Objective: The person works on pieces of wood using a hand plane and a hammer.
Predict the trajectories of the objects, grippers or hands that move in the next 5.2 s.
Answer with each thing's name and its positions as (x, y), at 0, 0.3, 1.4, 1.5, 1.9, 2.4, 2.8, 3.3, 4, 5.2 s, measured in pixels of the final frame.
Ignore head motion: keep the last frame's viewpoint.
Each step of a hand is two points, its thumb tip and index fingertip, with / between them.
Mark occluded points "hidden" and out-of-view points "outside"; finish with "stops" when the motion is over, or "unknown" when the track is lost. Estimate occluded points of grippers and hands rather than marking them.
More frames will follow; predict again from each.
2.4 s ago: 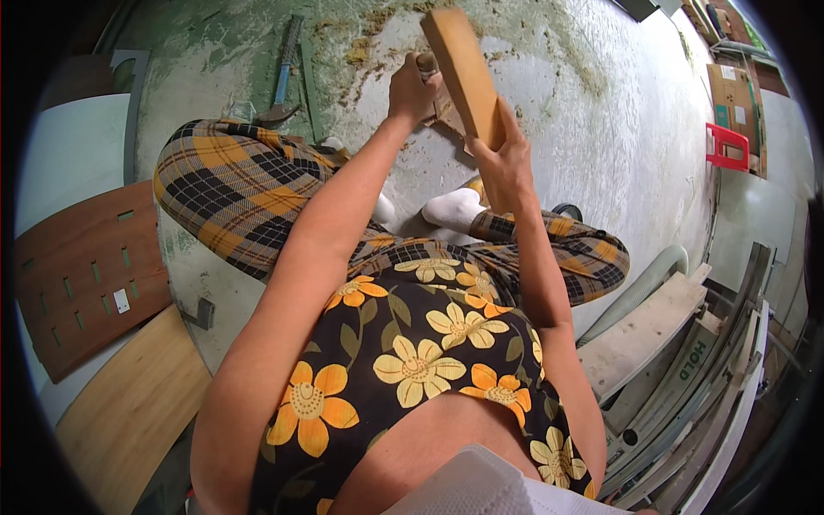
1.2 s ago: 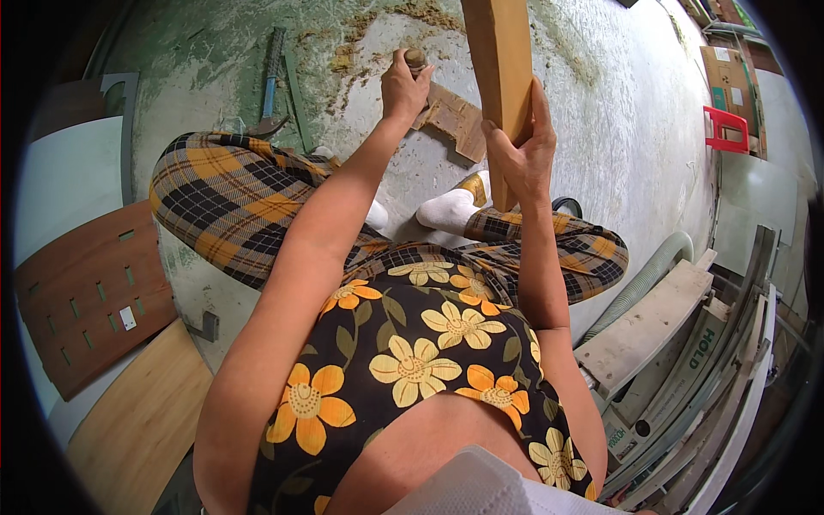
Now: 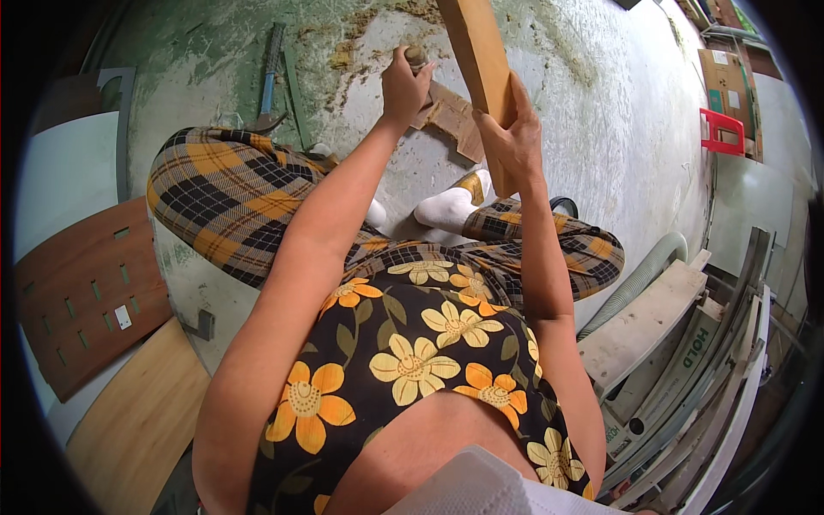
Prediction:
long square wooden beam: (491, 84) (500, 84) (460, 89) (471, 84) (489, 103) (526, 135) (549, 141) (553, 149) (554, 148) (547, 141)
wooden-handled chisel: (416, 77) (422, 77) (416, 74) (419, 78) (427, 78) (400, 76) (344, 98) stops
left hand: (434, 64)/(414, 51) (439, 65)/(417, 52) (432, 67)/(415, 55) (434, 66)/(415, 55) (442, 69)/(422, 57) (420, 76)/(418, 60) (383, 107)/(382, 99) (415, 130)/(406, 97) (435, 103)/(405, 103) (428, 97)/(412, 98)
right hand: (480, 116)/(506, 75) (487, 119)/(516, 73) (464, 128)/(484, 85) (467, 125)/(490, 80) (483, 141)/(503, 105) (514, 154)/(531, 133) (538, 151)/(550, 140) (539, 159)/(553, 144) (542, 157)/(556, 143) (533, 152)/(550, 136)

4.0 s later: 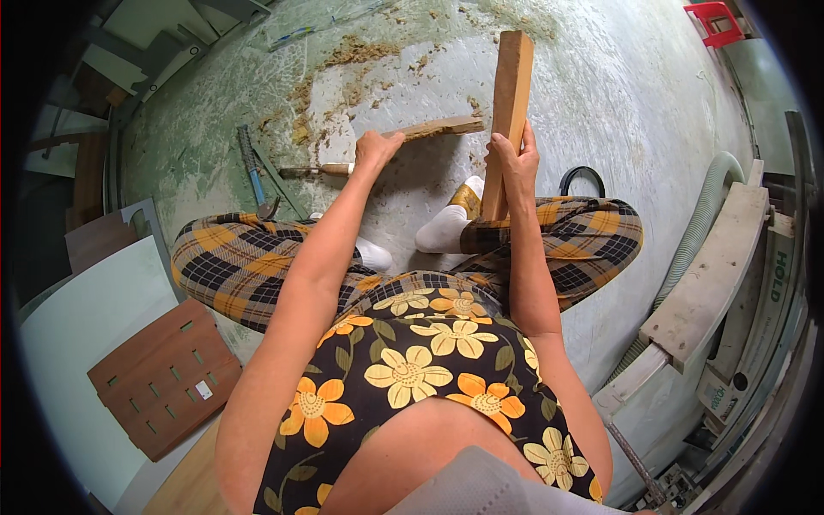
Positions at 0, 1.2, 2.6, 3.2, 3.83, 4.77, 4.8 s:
long square wooden beam: (507, 122) (497, 119) (487, 124) (486, 124) (497, 121) (529, 123) (528, 122)
wooden-handled chisel: (323, 169) (323, 169) (323, 169) (325, 171) (347, 129) (431, 122) (430, 121)
left hand: (402, 136)/(382, 146) (394, 133)/(385, 140) (396, 170)/(369, 149) (361, 163)/(359, 160) (361, 121)/(351, 105) (440, 119)/(430, 97) (439, 119)/(428, 97)
right hand: (495, 137)/(510, 117) (486, 137)/(502, 114) (477, 139)/(488, 121) (474, 139)/(487, 122) (486, 130)/(496, 114) (519, 130)/(532, 112) (518, 130)/(530, 112)

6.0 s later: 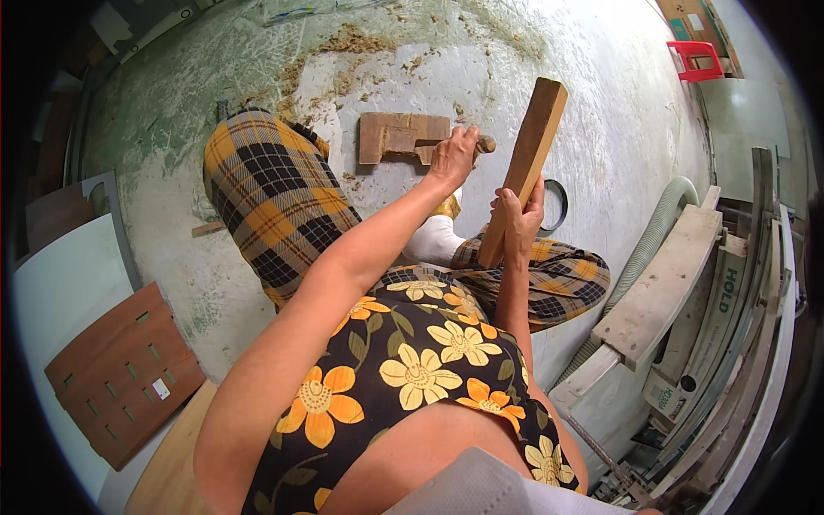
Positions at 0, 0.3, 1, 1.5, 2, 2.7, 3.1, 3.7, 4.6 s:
wooden-handled chisel: (457, 143) (460, 141) (459, 134) (459, 133) (462, 128) (460, 126) (455, 127) (456, 121) (453, 120)
left hand: (469, 148)/(473, 133) (473, 146)/(477, 130) (475, 140)/(476, 123) (475, 137)/(475, 122) (478, 133)/(478, 119) (475, 131)/(476, 116) (470, 132)/(472, 116) (471, 125)/(471, 110) (469, 123)/(468, 109)

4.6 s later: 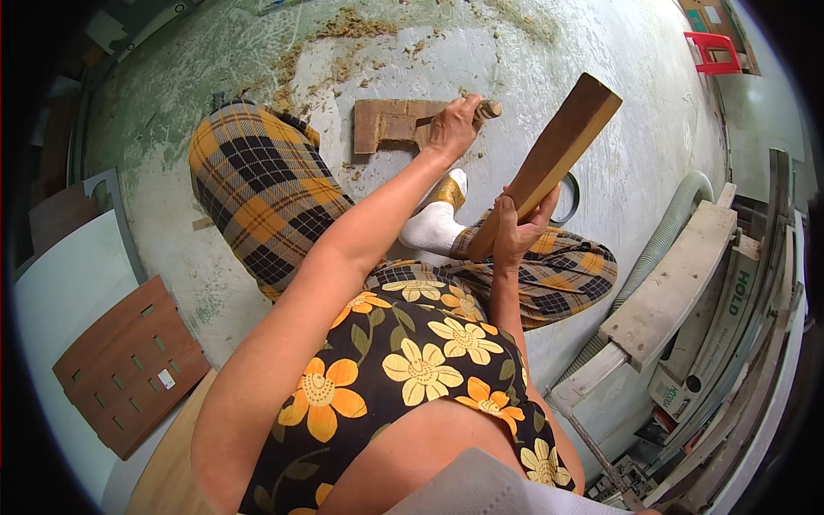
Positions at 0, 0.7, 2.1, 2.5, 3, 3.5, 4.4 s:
long square wooden beam: (546, 165) (541, 156) (500, 160) (540, 161) (497, 159) (504, 165) (527, 162)
right hand: (503, 199)/(548, 177) (497, 196)/(541, 167) (483, 192)/(522, 160) (493, 190)/(535, 163) (481, 187)/(522, 158) (483, 190)/(523, 162) (493, 189)/(539, 168)

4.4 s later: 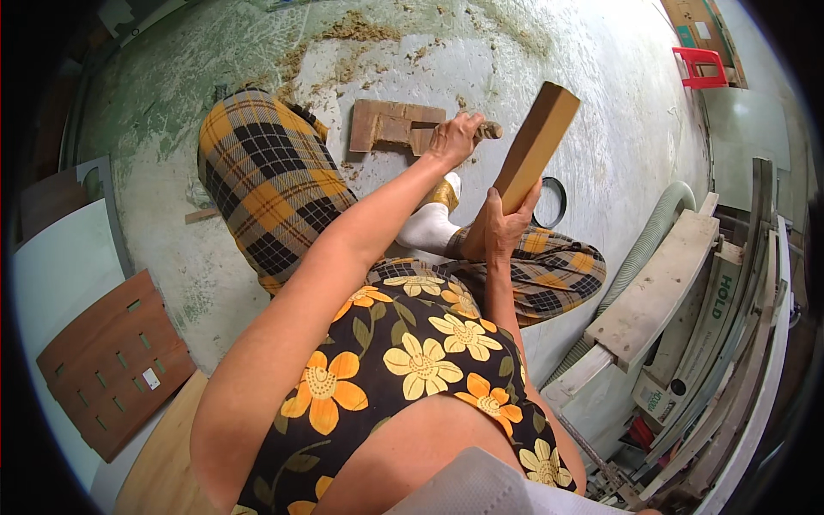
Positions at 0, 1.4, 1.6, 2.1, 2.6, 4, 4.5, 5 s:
long square wooden beam: (524, 167) hidden (512, 164) (521, 161) (486, 163) (519, 165) (537, 165) (531, 167)

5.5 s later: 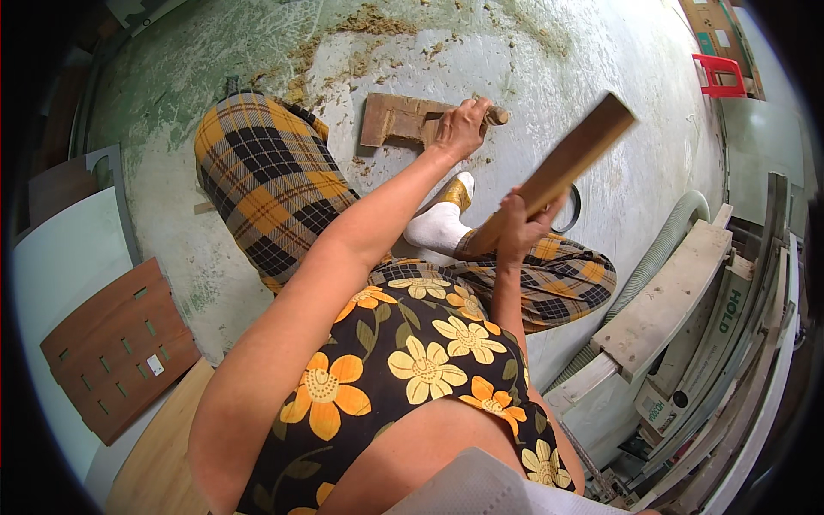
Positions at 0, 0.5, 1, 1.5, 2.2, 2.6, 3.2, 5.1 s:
long square wooden beam: (551, 175) (536, 174) (517, 171) (506, 169) (520, 175) (506, 172) (516, 177) (516, 174)
right hand: (511, 194)/(551, 176) (497, 193)/(538, 173) (498, 193)/(542, 177) (482, 190)/(522, 171) (497, 193)/(533, 179) (482, 191)/(522, 172) (495, 193)/(531, 181) (493, 193)/(526, 177)

